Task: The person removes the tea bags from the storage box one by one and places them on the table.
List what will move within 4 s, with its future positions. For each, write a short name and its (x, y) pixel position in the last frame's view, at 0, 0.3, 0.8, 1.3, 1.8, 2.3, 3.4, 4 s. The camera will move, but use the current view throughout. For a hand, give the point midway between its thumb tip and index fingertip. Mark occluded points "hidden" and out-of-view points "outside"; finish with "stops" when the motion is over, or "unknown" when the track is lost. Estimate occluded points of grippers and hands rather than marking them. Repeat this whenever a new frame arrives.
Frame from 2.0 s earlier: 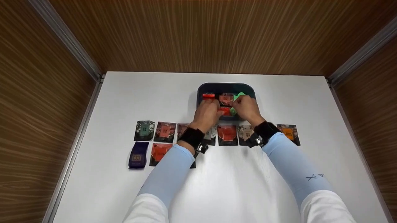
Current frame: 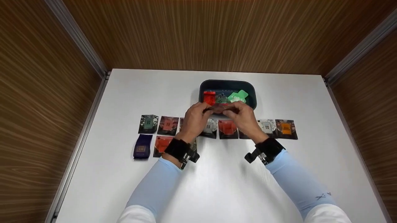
pink and black tea sachet: (219, 108) (216, 117) (212, 132) (211, 147) (208, 149) stops
left hand: (216, 109) (212, 120) (207, 134) (204, 143) (205, 149) (205, 148) (220, 110) (225, 105)
right hand: (228, 110) (227, 122) (223, 137) (223, 149) (221, 152) (221, 152) (233, 113) (232, 100)

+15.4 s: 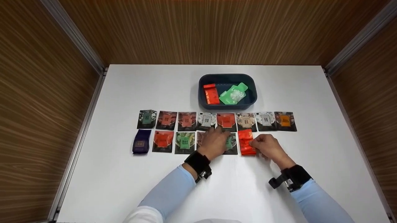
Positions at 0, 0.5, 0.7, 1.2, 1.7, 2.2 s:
left hand: (232, 140) (232, 139) (232, 133) (226, 111) (227, 101) (222, 99)
right hand: (255, 143) (255, 141) (255, 133) (240, 111) (235, 92) (236, 91)

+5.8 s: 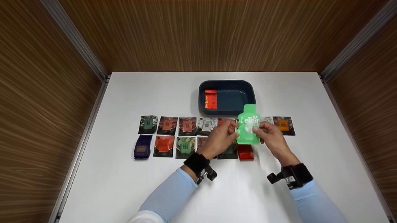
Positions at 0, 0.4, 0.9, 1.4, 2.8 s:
light green bottle-shaped pouch: (248, 126) (268, 147) (263, 151) (263, 152) (256, 164)
left hand: (241, 130) (252, 151) (252, 158) (244, 148) (213, 103)
right hand: (258, 127) (277, 147) (273, 153) (268, 142) (219, 100)

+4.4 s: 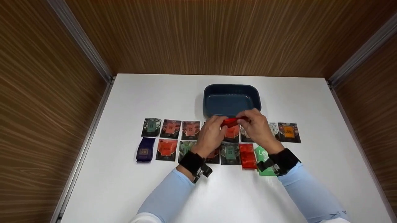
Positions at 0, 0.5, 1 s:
red foil tea packet: (232, 122) (236, 127) (271, 136)
left hand: (231, 121) (235, 132) (237, 143)
right hand: (241, 119) (240, 131) (278, 139)

